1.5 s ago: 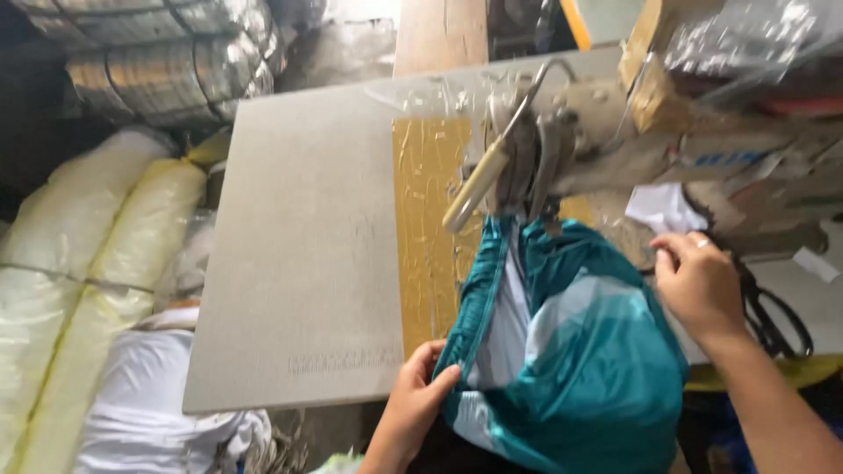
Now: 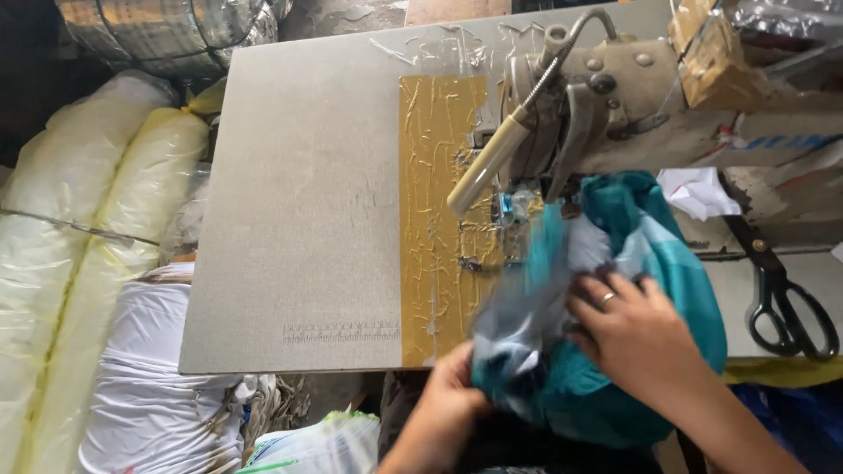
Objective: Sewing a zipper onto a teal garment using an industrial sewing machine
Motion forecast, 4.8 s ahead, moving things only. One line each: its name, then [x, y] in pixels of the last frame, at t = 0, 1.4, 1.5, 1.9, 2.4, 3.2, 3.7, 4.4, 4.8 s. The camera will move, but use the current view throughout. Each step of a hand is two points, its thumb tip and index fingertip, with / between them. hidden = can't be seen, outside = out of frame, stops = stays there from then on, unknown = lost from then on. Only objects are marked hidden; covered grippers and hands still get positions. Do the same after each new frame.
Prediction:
teal garment with white lining: [599, 309] [690, 425] [701, 439] [580, 412] [581, 331] [585, 327] [582, 319] [578, 346] [575, 330]

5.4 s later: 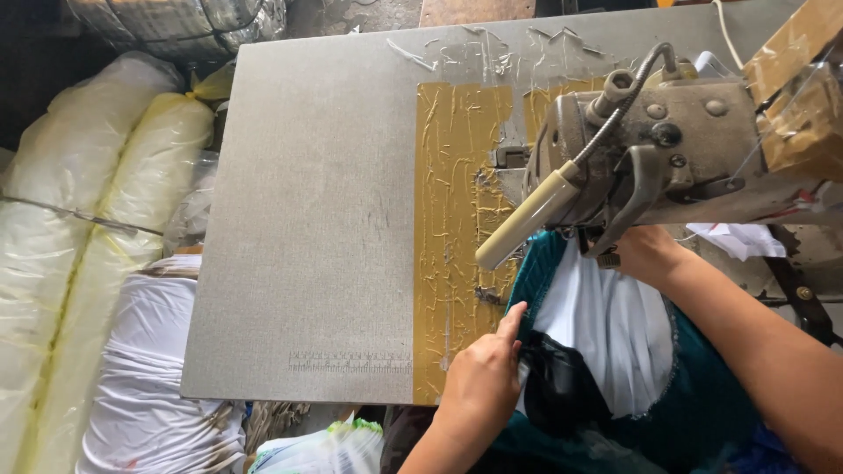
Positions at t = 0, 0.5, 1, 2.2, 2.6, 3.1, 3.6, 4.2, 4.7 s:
teal garment with white lining: [613, 349] [587, 356] [608, 364] [625, 372] [620, 385] [615, 371] [623, 356] [626, 368] [622, 370]
left hand: [513, 348]/[519, 305] [512, 349]/[491, 317] [522, 360]/[519, 348] [514, 371]/[524, 360] [521, 380]/[520, 362] [521, 344]/[513, 314] [545, 300]/[522, 293] [522, 361]/[524, 346] [516, 357]/[520, 351]
right hand: [603, 253]/[600, 246] [628, 244]/[625, 228] [729, 289]/[737, 278] [554, 325]/[556, 313] [556, 322]/[557, 313] [574, 315]/[573, 312] [583, 319]/[583, 307] [565, 295]/[566, 293] [557, 272]/[555, 275]

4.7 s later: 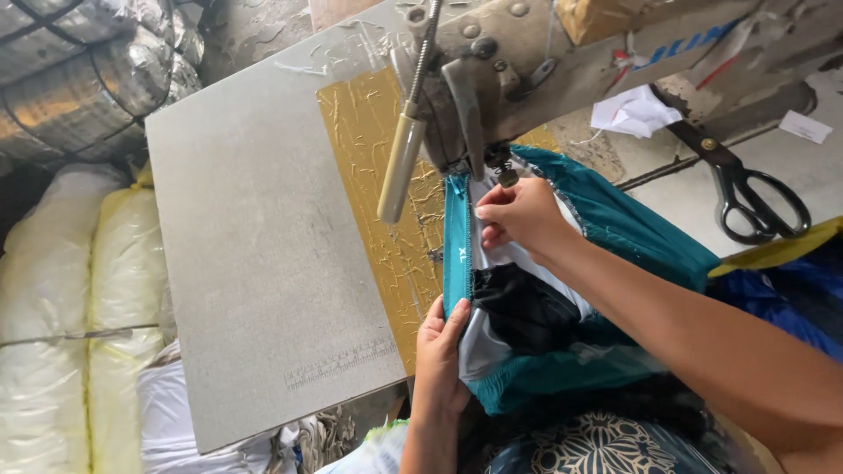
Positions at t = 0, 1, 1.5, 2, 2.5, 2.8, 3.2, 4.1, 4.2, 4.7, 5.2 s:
right hand: [478, 212]/[477, 216] [475, 219]/[476, 214] [471, 238]/[475, 238] [470, 243]/[475, 243] [478, 257]/[479, 260] [484, 222]/[485, 226] [474, 221]/[476, 223] [472, 255]/[476, 256] [472, 255]/[475, 257] [475, 269]/[478, 273] [477, 276]/[479, 278]

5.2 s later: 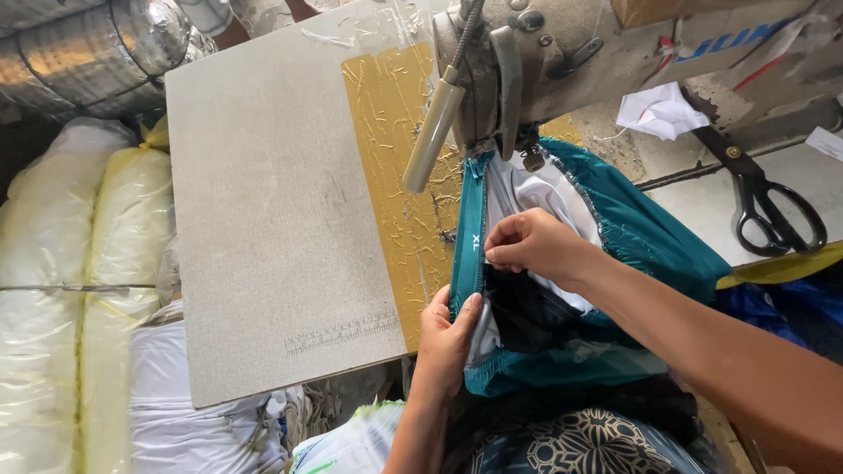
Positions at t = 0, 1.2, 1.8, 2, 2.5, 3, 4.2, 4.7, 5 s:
left hand: [479, 294]/[483, 285] [477, 297]/[481, 288] [476, 305]/[482, 297] [475, 308]/[481, 303] [475, 312]/[481, 307] [475, 316]/[482, 315] [459, 318]/[475, 323] [461, 318]/[475, 318] [463, 315]/[479, 312]
right hand: [486, 257]/[489, 259] [485, 271]/[487, 276] [484, 278]/[484, 283] [484, 278]/[484, 281] [482, 287]/[483, 291] [483, 291]/[482, 297] [485, 220]/[487, 226] [472, 240]/[471, 235] [480, 234]/[477, 229]

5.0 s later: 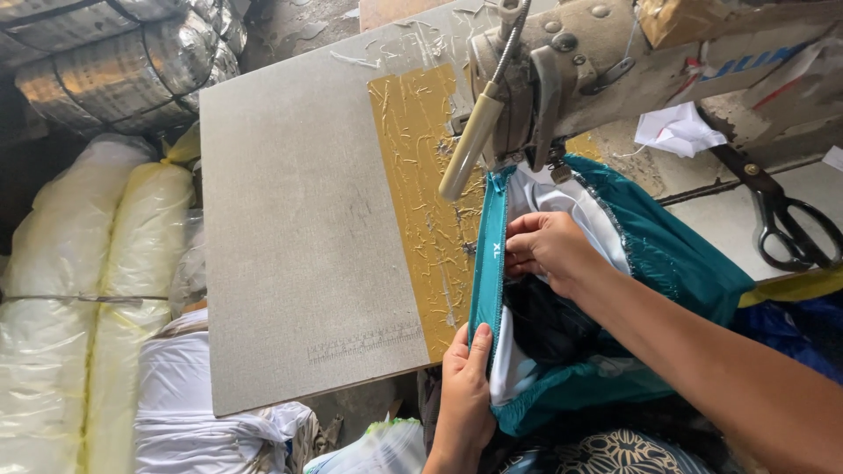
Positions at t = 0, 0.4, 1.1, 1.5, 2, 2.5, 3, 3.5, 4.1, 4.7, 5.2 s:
right hand: [502, 245]/[500, 241] [505, 256]/[502, 250] [499, 245]/[498, 242] [501, 260]/[493, 254] [499, 254]/[493, 253] [502, 276]/[492, 273] [504, 279]/[495, 276] [506, 291]/[502, 289] [506, 295]/[499, 293] stops

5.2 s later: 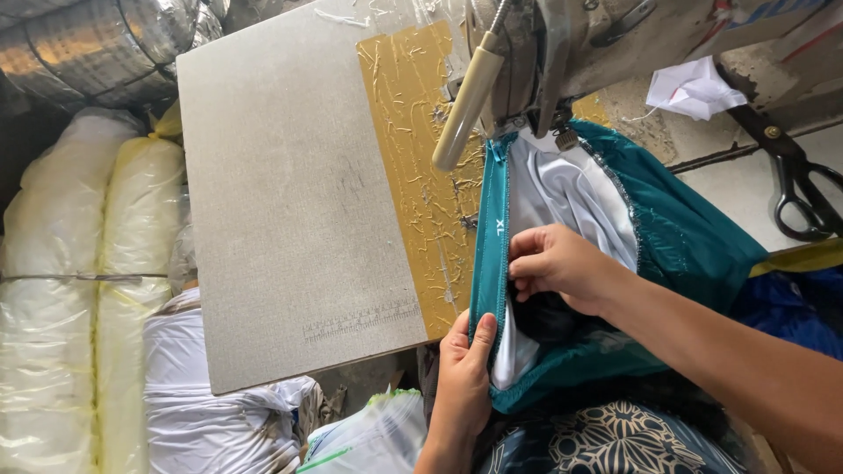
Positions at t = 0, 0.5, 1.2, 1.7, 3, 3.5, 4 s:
teal garment with white lining: [598, 263] [600, 262] [598, 263] [598, 265] [578, 281] [600, 270] [595, 272]
left hand: [491, 315]/[506, 311] [506, 332]/[506, 319] [502, 352]/[502, 344] [502, 365]/[501, 354] [484, 379]/[475, 355] [492, 377]/[504, 369] [488, 376]/[502, 369]
right hand: [508, 275]/[502, 275] [513, 277]/[515, 271] [514, 290]/[515, 284] [513, 326]/[513, 321] [532, 319]/[519, 316] [515, 310]/[515, 309] [497, 284]/[488, 281]

